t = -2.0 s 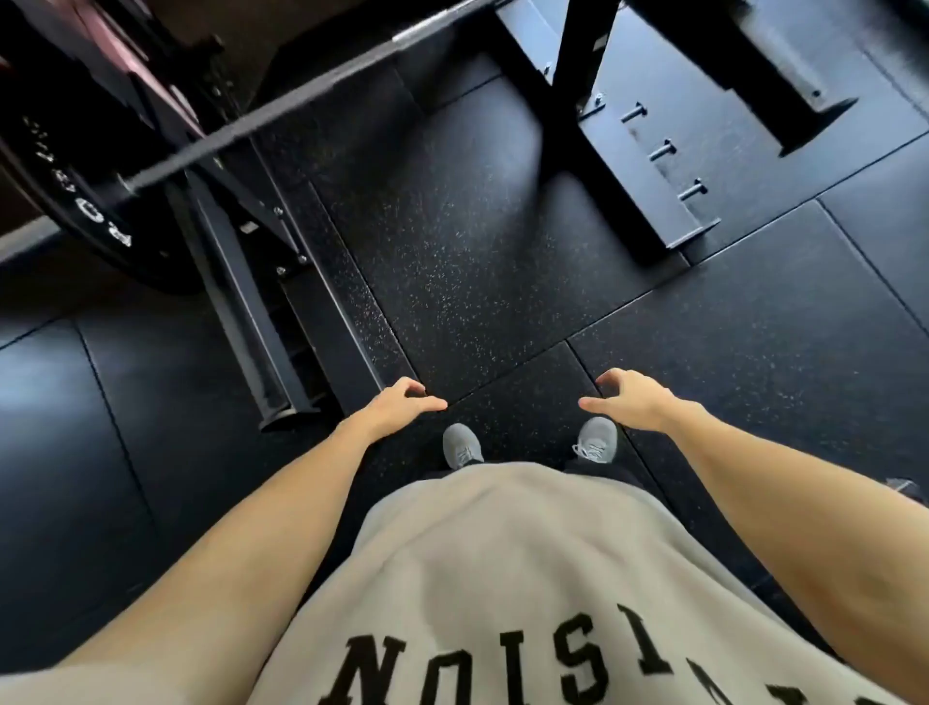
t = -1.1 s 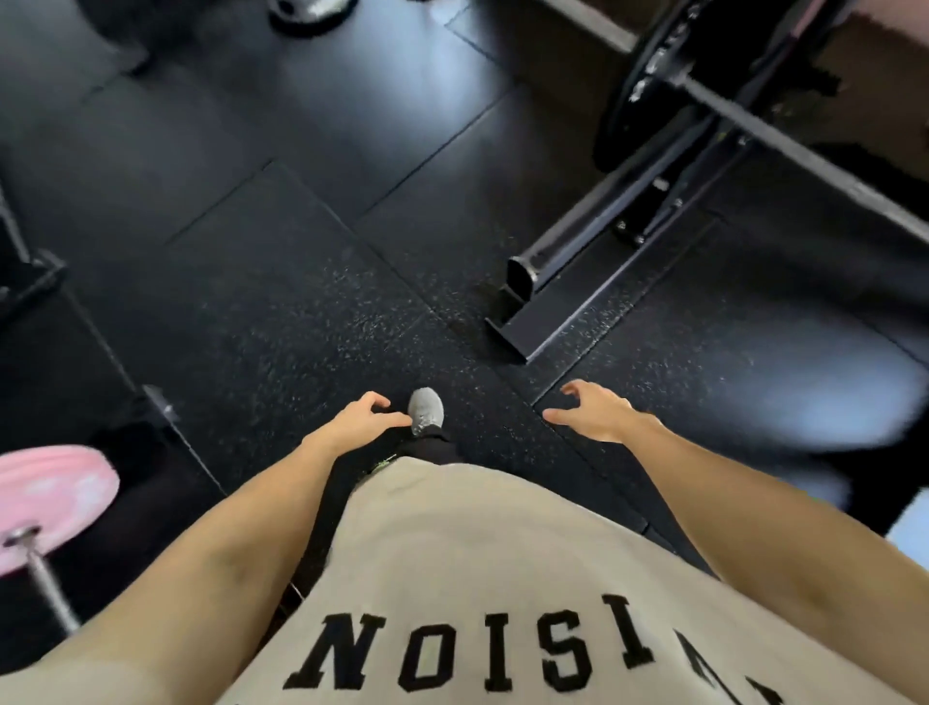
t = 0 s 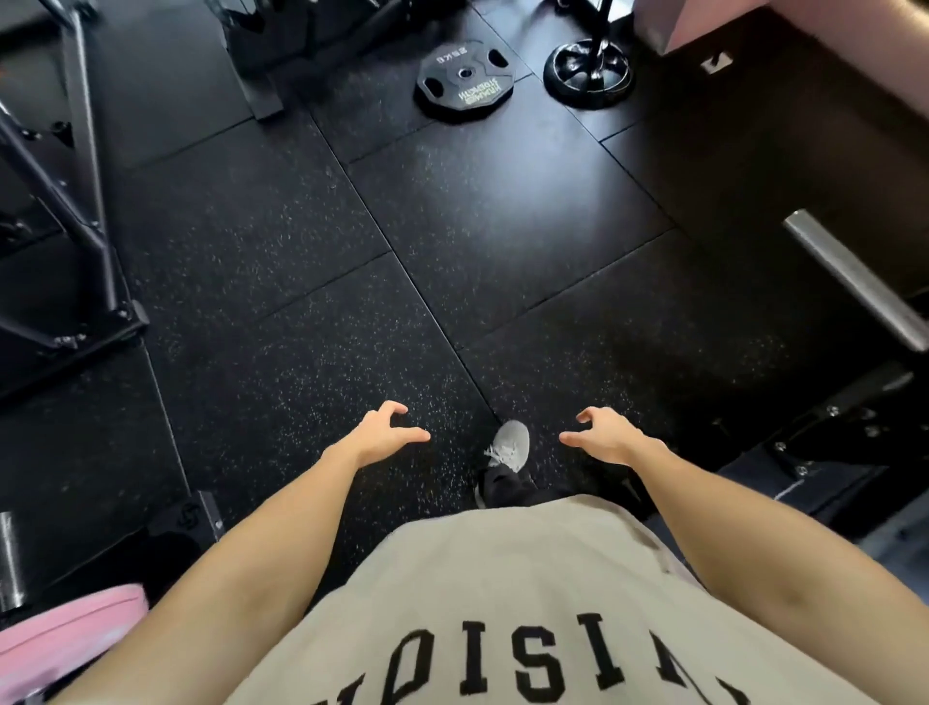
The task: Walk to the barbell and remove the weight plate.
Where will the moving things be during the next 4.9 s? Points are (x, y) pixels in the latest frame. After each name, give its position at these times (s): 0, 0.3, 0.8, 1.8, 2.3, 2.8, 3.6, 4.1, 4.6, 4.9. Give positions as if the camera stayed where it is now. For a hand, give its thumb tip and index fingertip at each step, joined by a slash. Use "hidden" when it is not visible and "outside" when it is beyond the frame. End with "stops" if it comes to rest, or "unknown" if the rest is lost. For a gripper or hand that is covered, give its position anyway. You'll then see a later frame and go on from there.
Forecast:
left hand: (426, 433)/(405, 411) (424, 307)/(404, 299) (415, 122)/(400, 122) outside outside outside/(748, 21) outside outside outside outside
right hand: (559, 434)/(579, 421) (549, 306)/(568, 302) (520, 126)/(539, 135) outside outside/(710, 35) (652, 36)/(639, 82) outside outside outside (913, 352)/(922, 372)

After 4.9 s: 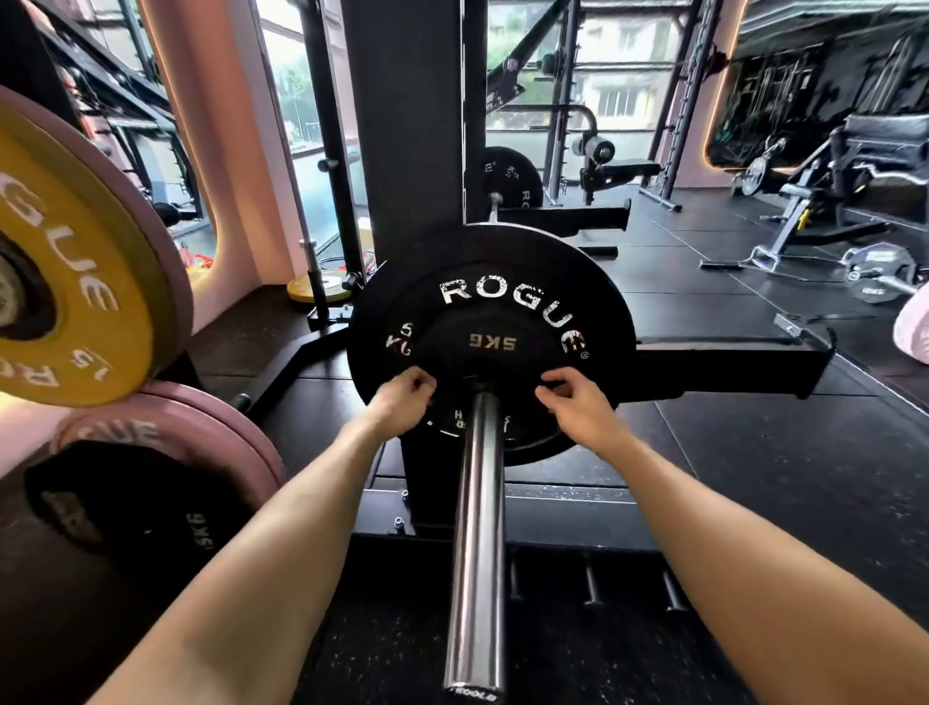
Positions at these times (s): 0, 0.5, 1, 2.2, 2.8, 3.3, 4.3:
black barbell collar clamp: (483, 387) (484, 382) (483, 383) (488, 383) (486, 387) (487, 521) (735, 569)
left hand: (435, 385)/(436, 392) (462, 376)/(467, 385) (464, 371)/(463, 382) (479, 359)/(456, 373) (470, 375)/(454, 395) (463, 505)/(452, 532) (779, 629)/(637, 490)
right hand: (535, 392)/(538, 381) (510, 389)/(508, 378) (514, 379)/(517, 403) (509, 355)/(509, 387) (525, 378)/(517, 426) (544, 507)/(530, 565) (829, 519)/(787, 538)

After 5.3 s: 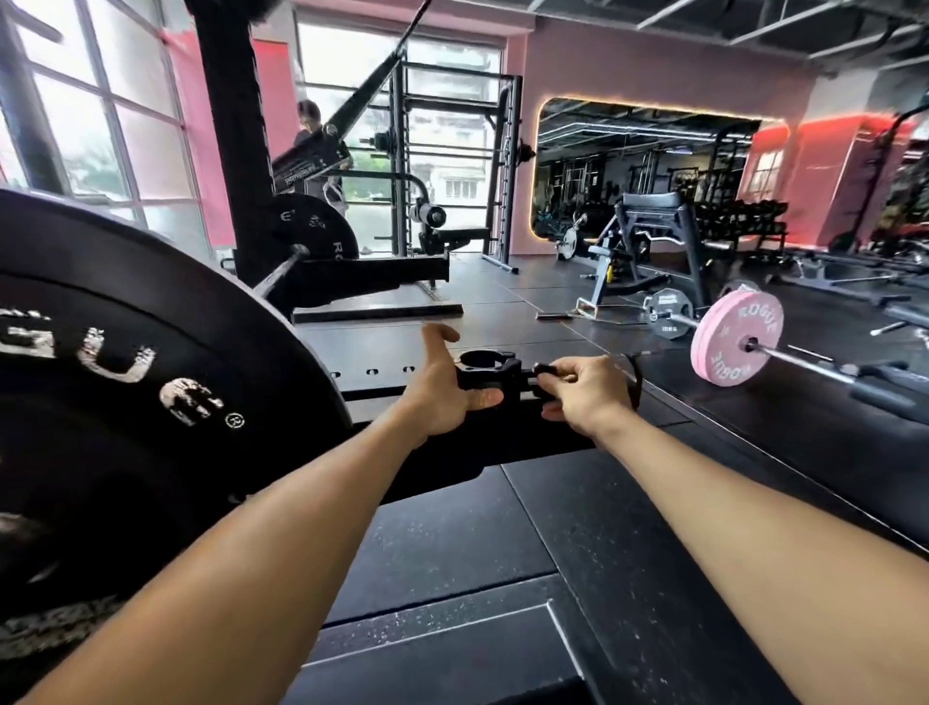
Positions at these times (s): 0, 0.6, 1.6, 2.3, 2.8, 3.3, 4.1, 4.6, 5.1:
small black Hammer Strength 5 kg plate: (22, 541) (22, 541) (22, 541) (9, 537) (40, 532) outside hidden hidden hidden
left hand: (495, 396)/(455, 345) (482, 454)/(443, 370) outside outside outside outside unknown
right hand: (536, 383)/(535, 388) (524, 410)/(552, 396) outside/(21, 700) (104, 523)/(214, 454) (146, 523)/(218, 459) outside unknown

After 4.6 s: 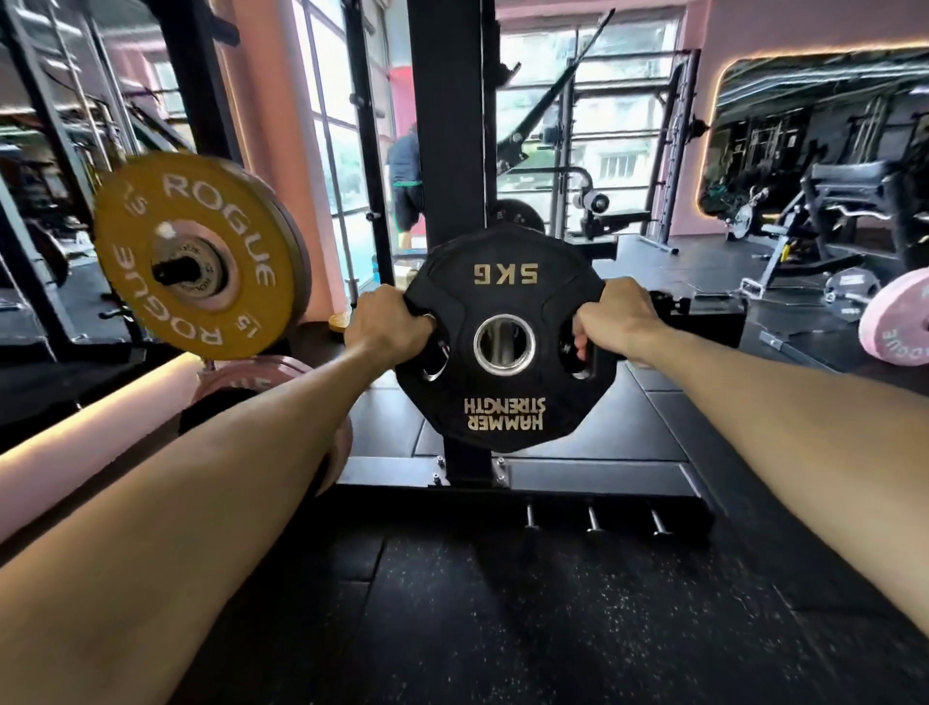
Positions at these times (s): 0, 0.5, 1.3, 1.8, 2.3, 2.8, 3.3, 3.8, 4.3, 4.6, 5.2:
small black Hammer Strength 5 kg plate: (504, 345) outside outside outside outside outside outside outside outside stops
left hand: (427, 314)/(414, 330) outside outside outside outside outside outside outside outside outside outside
right hand: (585, 327)/(577, 321) outside outside outside outside outside outside outside outside outside outside

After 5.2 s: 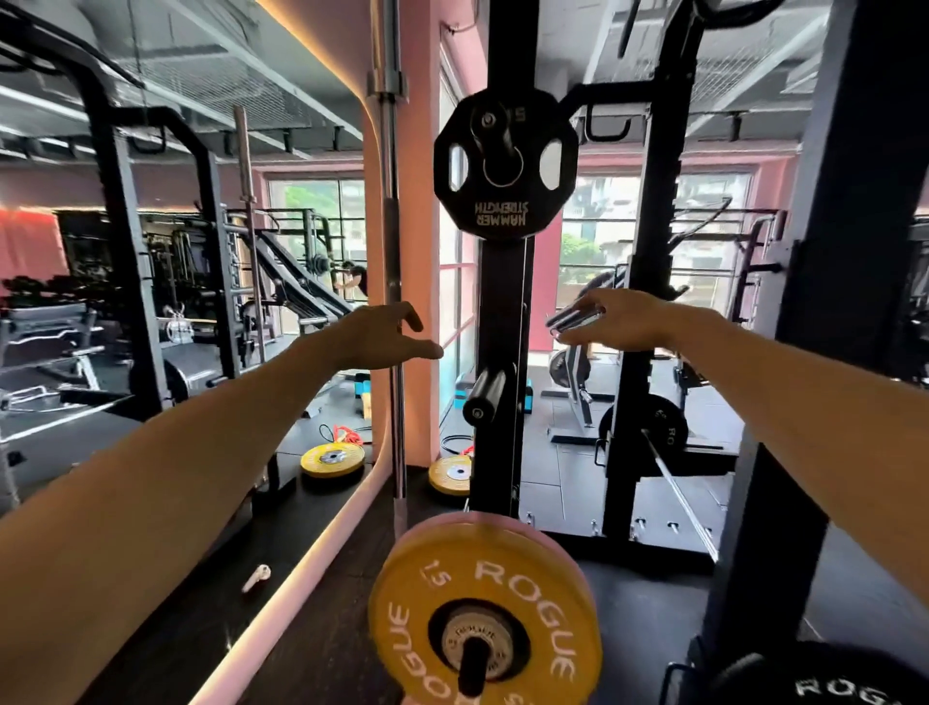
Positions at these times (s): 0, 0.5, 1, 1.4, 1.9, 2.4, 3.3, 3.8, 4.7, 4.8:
large black Rogue 5 kg bumper plate: (820, 680) (820, 680) (820, 680) (820, 680) (820, 680) (820, 680) outside outside outside outside
left hand: (443, 350)/(422, 332) (548, 395)/(509, 358) outside outside unknown
right hand: (554, 341)/(572, 311) (764, 385)/(762, 340) outside outside unknown

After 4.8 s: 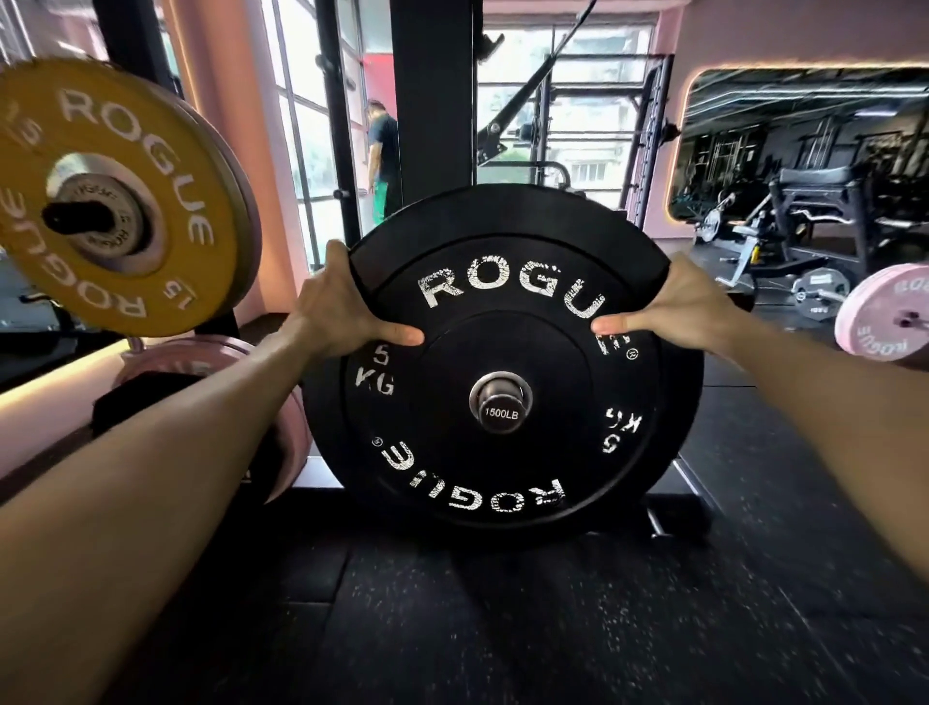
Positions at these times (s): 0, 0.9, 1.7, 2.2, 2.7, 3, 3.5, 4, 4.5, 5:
large black Rogue 5 kg bumper plate: (501, 392) (499, 433) outside hidden hidden outside outside outside outside outside
left hand: (423, 336)/(355, 266) (386, 334)/(301, 229) unknown
right hand: (590, 326)/(621, 281) (642, 333)/(651, 295) outside unknown

